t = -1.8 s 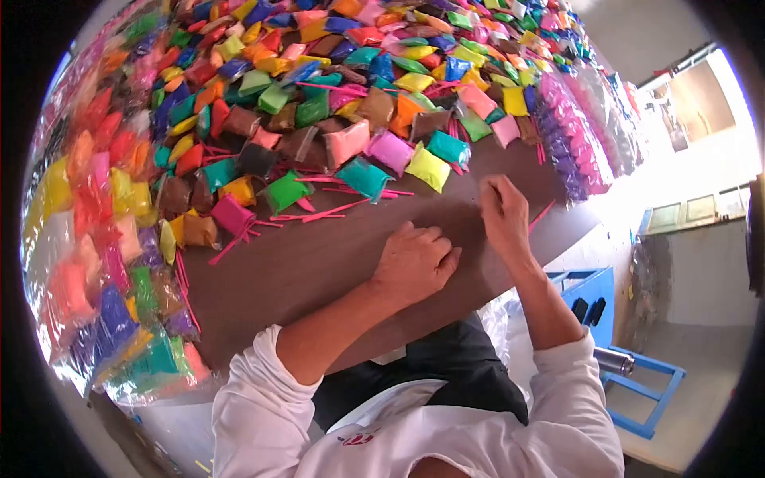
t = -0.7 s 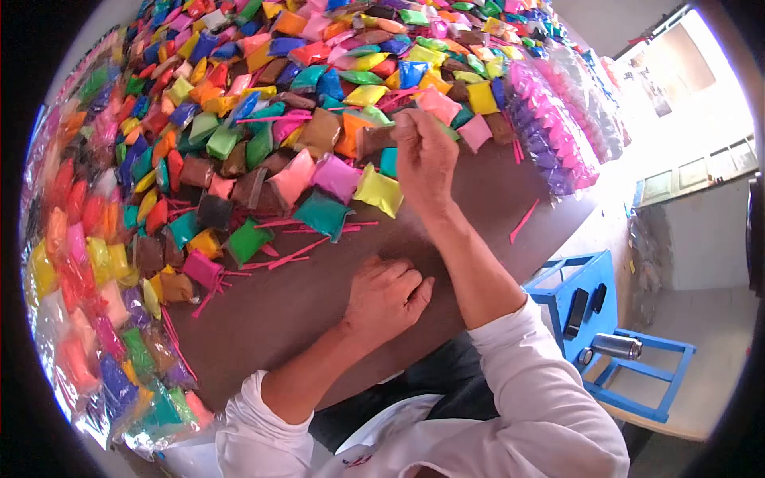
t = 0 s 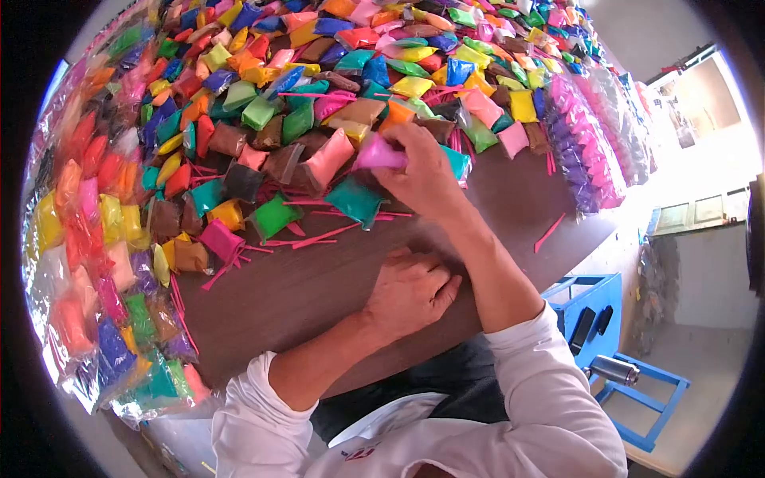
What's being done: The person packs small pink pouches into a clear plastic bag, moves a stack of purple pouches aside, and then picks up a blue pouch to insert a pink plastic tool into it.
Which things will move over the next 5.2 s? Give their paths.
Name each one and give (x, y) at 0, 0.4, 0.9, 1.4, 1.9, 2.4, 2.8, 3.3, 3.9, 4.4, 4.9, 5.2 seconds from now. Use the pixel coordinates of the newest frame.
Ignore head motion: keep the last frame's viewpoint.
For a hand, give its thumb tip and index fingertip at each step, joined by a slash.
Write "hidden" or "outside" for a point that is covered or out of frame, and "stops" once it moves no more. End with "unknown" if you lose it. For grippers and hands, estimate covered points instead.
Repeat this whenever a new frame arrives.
bright pink clay pouch: (380, 154) (393, 138) (425, 120) (426, 113) (420, 120) (413, 125) (417, 121) (415, 128) (404, 129) (410, 129) (395, 142) (389, 148)
right hand: (374, 168)/(385, 132) (393, 139)/(387, 135) (437, 112)/(420, 118) (424, 120)/(412, 124) (427, 116)/(412, 117) (422, 123)/(406, 129) (421, 121)/(410, 124) (418, 132)/(418, 111) (407, 134)/(409, 117) (407, 132)/(408, 122) (390, 152)/(410, 141) (395, 146)/(411, 116)

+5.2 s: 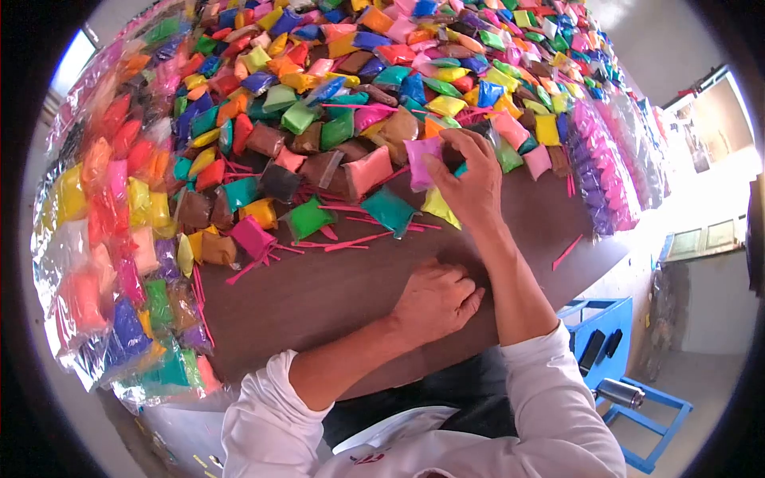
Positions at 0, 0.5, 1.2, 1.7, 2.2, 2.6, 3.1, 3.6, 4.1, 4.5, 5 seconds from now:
teal clay pouch: (388, 210) (388, 210) (412, 162) (411, 175) stops
lime yellow clay pouch: (440, 207) (440, 207) (440, 207) (440, 207) (440, 207) (440, 207) (454, 171) (459, 177) stops
teal clay pouch: hidden (497, 169) (497, 169) (497, 169) (497, 169) (497, 169) (491, 170) (485, 170) (485, 166) (485, 163) (485, 159)
yellow clay pouch: (546, 129) (546, 129) (546, 129) (549, 129) (521, 94) (489, 78) stops
left hand: (479, 295)/(462, 296) (478, 299)/(465, 293) (480, 296)/(463, 296) (481, 296)/(462, 300) (479, 294)/(461, 299) (479, 295)/(462, 298) (481, 297)/(463, 299) (480, 290)/(461, 294) (303, 323)/(292, 333) (267, 341)/(261, 345) (266, 339)/(262, 347)
right hand: (431, 161)/(447, 133) (390, 223)/(395, 174) (416, 164)/(412, 144) (542, 137)/(569, 137) (506, 94)/(529, 86) (504, 83)/(500, 80) (463, 173)/(474, 147) (472, 170)/(487, 158) (480, 172)/(494, 170) stops

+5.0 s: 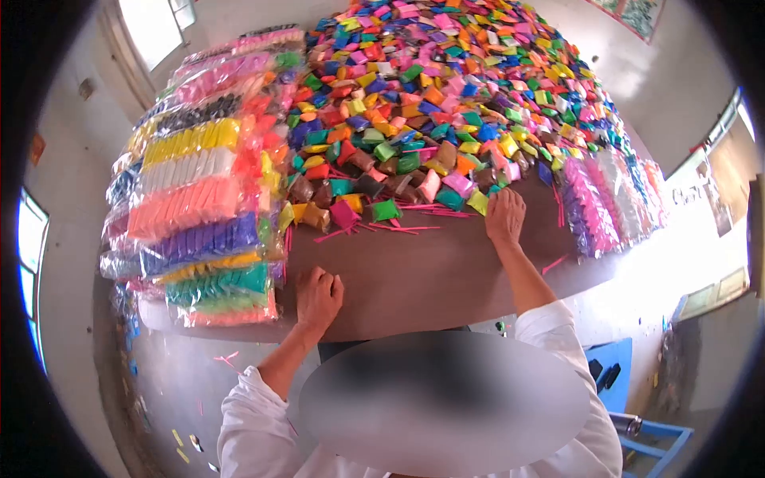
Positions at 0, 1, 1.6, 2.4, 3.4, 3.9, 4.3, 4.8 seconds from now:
blue clay pouch: (545, 173) (541, 166) (504, 190) (411, 230) (418, 224) (439, 237) (432, 236) (444, 228)
left hand: (336, 278)/(330, 285) (336, 278)/(329, 284) (336, 277)/(328, 284) (334, 277)/(329, 284) (439, 285)/(434, 295) (434, 284)/(428, 294) (449, 296)/(435, 296) (442, 291)/(434, 290)
right hand: (493, 195)/(498, 196) (537, 173)/(551, 167) (512, 190)/(505, 186) (418, 221)/(413, 221) (428, 220)/(420, 213) (451, 228)/(444, 231) (440, 229)/(435, 228) (457, 223)/(451, 222)

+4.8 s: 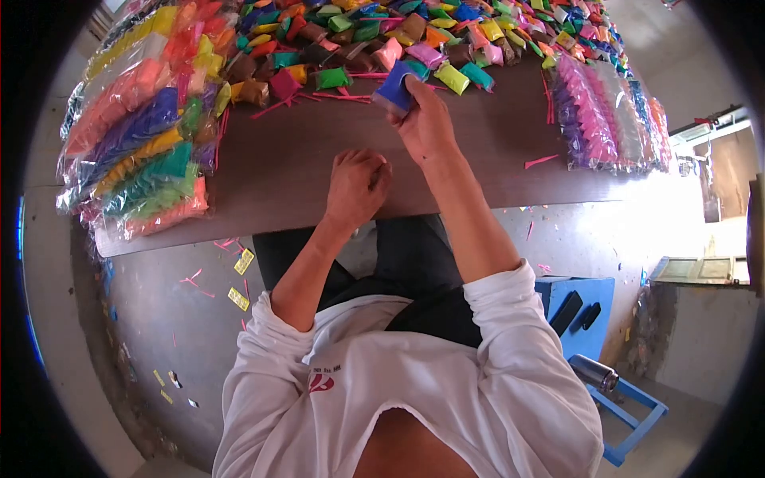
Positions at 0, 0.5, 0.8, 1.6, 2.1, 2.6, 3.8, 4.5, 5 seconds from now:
blue clay pouch: (397, 88) (390, 95) (383, 97) (400, 117) (385, 145) (334, 121) (228, 151) stops
left hand: (392, 165)/(383, 166) (402, 172)/(387, 175) (399, 171)/(388, 175) (378, 156)/(374, 174) (383, 159)/(377, 172) (386, 179)/(380, 180) (392, 189)/(382, 172) (396, 188)/(387, 182) (391, 199)/(388, 195)
right hand: (413, 79)/(406, 81) (395, 88)/(393, 88) (391, 89)/(387, 90) (405, 113)/(397, 109) (387, 145)/(383, 146) (337, 119)/(342, 119) (236, 154)/(233, 141) (244, 132)/(258, 140) (410, 91)/(415, 101)

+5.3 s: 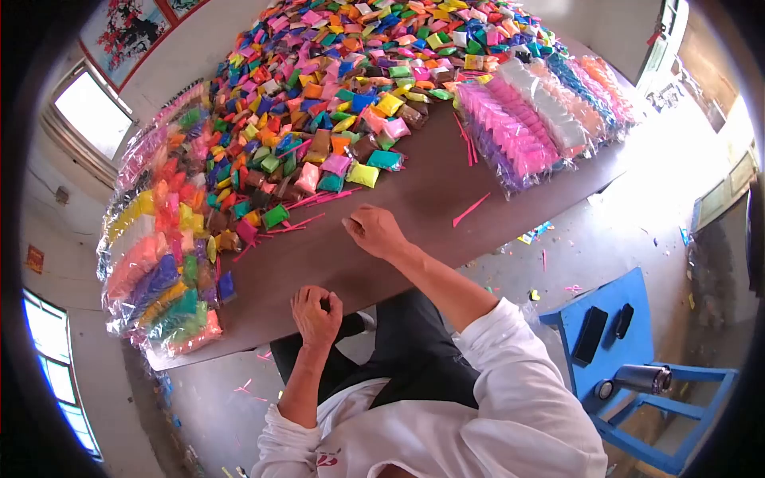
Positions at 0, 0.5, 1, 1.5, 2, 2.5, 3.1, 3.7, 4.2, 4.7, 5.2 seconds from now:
blue clay pouch: hidden hidden (310, 105) (310, 105) (310, 105) (310, 105) (310, 105) (310, 105) (307, 110) (330, 139) (316, 226)
left hand: (332, 295)/(327, 298) (297, 269)/(291, 284) (276, 249)/(272, 263) (275, 247)/(272, 259) (277, 249)/(275, 259) (282, 250)/(279, 258) (325, 237)/(321, 242) (323, 236)/(319, 242) (322, 236)/(317, 243) (318, 230)/(315, 243) (302, 222)/(316, 226)
right hand: (348, 223)/(360, 228) (348, 225)/(362, 230) (347, 226)/(360, 229) (344, 226)/(352, 228) (341, 227)/(340, 221) (338, 232)/(339, 227) (337, 232)/(332, 226) (292, 127)/(290, 120) (305, 111)/(309, 104) (329, 133)/(326, 133) (319, 225)/(322, 230)

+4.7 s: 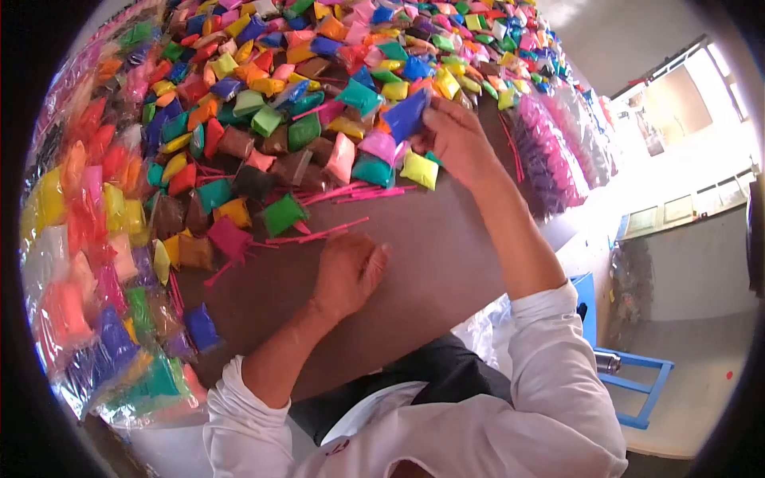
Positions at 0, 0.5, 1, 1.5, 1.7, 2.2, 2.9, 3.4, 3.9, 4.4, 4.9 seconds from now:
blue clay pouch: (405, 115) (382, 246) (386, 255) (379, 257) stops
left hand: (384, 252)/(369, 266) (378, 247)/(377, 244) (383, 250)/(371, 264) (389, 255)/(371, 266) (391, 257)/(369, 270) (386, 251)/(373, 265) (398, 265)/(372, 270) (396, 262)/(370, 268) stops
right hand: (426, 112)/(413, 107) (406, 252)/(399, 255) (407, 252)/(400, 244) (415, 248)/(399, 246) (416, 247)/(400, 244) (415, 251)/(398, 248) (413, 257)/(398, 251) (414, 258)/(398, 250) (409, 260)/(397, 250) stops

